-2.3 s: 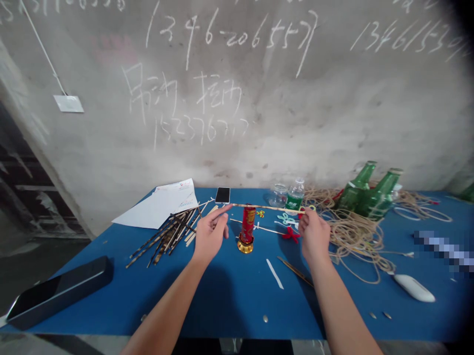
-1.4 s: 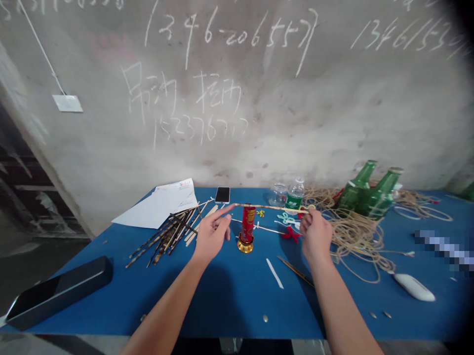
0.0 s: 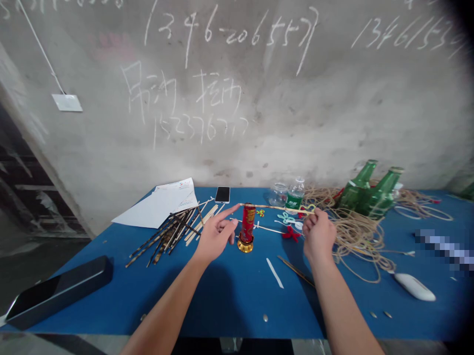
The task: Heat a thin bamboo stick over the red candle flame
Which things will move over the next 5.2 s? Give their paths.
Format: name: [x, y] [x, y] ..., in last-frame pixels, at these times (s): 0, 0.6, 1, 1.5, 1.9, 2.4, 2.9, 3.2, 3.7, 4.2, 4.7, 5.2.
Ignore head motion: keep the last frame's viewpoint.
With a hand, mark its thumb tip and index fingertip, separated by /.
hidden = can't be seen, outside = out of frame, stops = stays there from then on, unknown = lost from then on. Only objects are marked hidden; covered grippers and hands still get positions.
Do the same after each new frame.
thin bamboo stick with scorch marks: [277, 208] [275, 207] [269, 206] [268, 206] [267, 207] [271, 207] [275, 207] [278, 207] stops
left hand: [238, 219]/[239, 205] [236, 217]/[236, 205] [229, 213]/[230, 200] [226, 211]/[228, 201] [226, 210]/[228, 202] [227, 213]/[229, 203] stops
right hand: [313, 206]/[318, 221] [310, 204]/[316, 222] [306, 204]/[309, 224] [307, 201]/[306, 225] [306, 202]/[306, 225] [307, 204]/[314, 221] [310, 204]/[317, 220] [313, 205]/[320, 220] stops

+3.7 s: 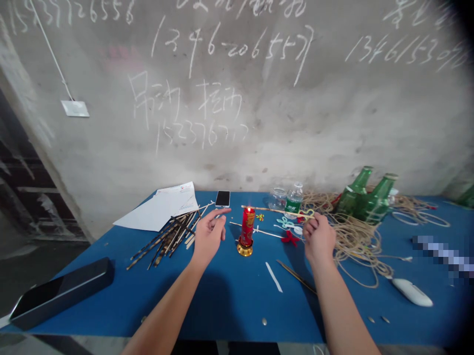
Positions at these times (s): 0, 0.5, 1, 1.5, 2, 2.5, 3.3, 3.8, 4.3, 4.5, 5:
left hand: [226, 215]/[230, 209] [226, 215]/[231, 210] [227, 215]/[231, 210] [226, 215]/[230, 210] [226, 215]/[231, 210] [228, 214]/[232, 211] [172, 241]/[202, 256] unknown

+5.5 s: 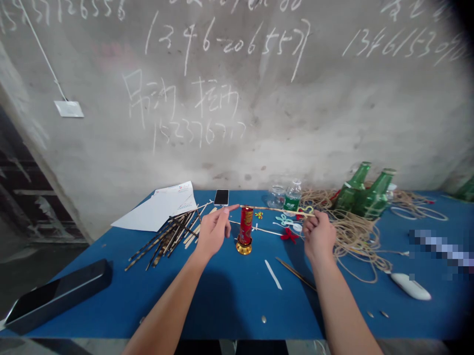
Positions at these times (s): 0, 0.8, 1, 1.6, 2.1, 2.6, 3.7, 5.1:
thin bamboo stick with scorch marks: [278, 210] [279, 210] [280, 210] [280, 210] [280, 210] [277, 210] [268, 207] [260, 208]
left hand: [229, 209]/[231, 236] [225, 208]/[228, 236] [224, 208]/[227, 236] [224, 209]/[226, 236] [224, 209]/[227, 237] [226, 211]/[227, 240] [212, 207]/[220, 234] [206, 206]/[216, 231]
right hand: [312, 210]/[321, 223] [315, 211]/[324, 225] [315, 211]/[324, 224] [316, 210]/[325, 224] [316, 209]/[324, 224] [310, 204]/[316, 221] [305, 203]/[306, 221] [299, 204]/[299, 222]

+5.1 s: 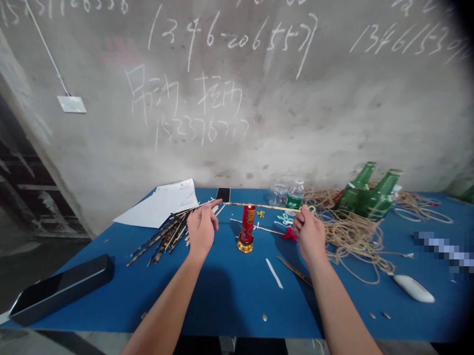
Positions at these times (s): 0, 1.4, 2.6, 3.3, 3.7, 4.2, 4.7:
thin bamboo stick with scorch marks: [263, 206] [263, 207] [267, 207] [271, 207] stops
right hand: [302, 203]/[302, 221] [302, 203]/[302, 222] [306, 203]/[307, 222] [307, 203]/[309, 222] stops

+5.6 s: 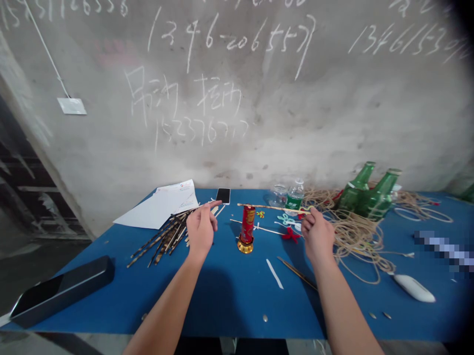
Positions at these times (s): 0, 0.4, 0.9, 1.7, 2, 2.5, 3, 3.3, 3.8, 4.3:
thin bamboo stick with scorch marks: [275, 208] [275, 208] [273, 207] [268, 208] [268, 208] [263, 207] [261, 207] [261, 207] [262, 208] [280, 207]
right hand: [310, 202]/[314, 221] [309, 203]/[314, 221] [308, 203]/[313, 221] [303, 204]/[306, 221] [303, 204]/[306, 222] [301, 204]/[302, 222] [298, 204]/[298, 222] [298, 204]/[297, 222] [299, 204]/[298, 221] [315, 206]/[321, 222]

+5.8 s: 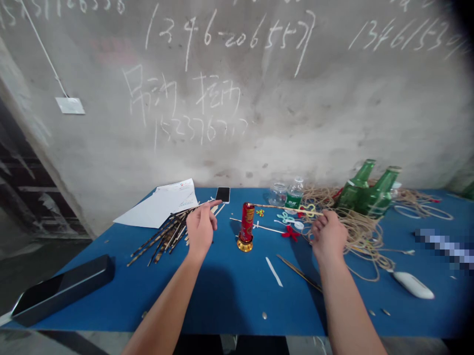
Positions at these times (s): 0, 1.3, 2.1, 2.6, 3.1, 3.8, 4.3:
thin bamboo stick with scorch marks: [287, 208] [261, 206] [257, 205] [256, 206] stops
right hand: [320, 210]/[329, 222] [299, 203]/[297, 220] [295, 204]/[289, 219] [293, 204]/[288, 219] [293, 204]/[287, 219] stops

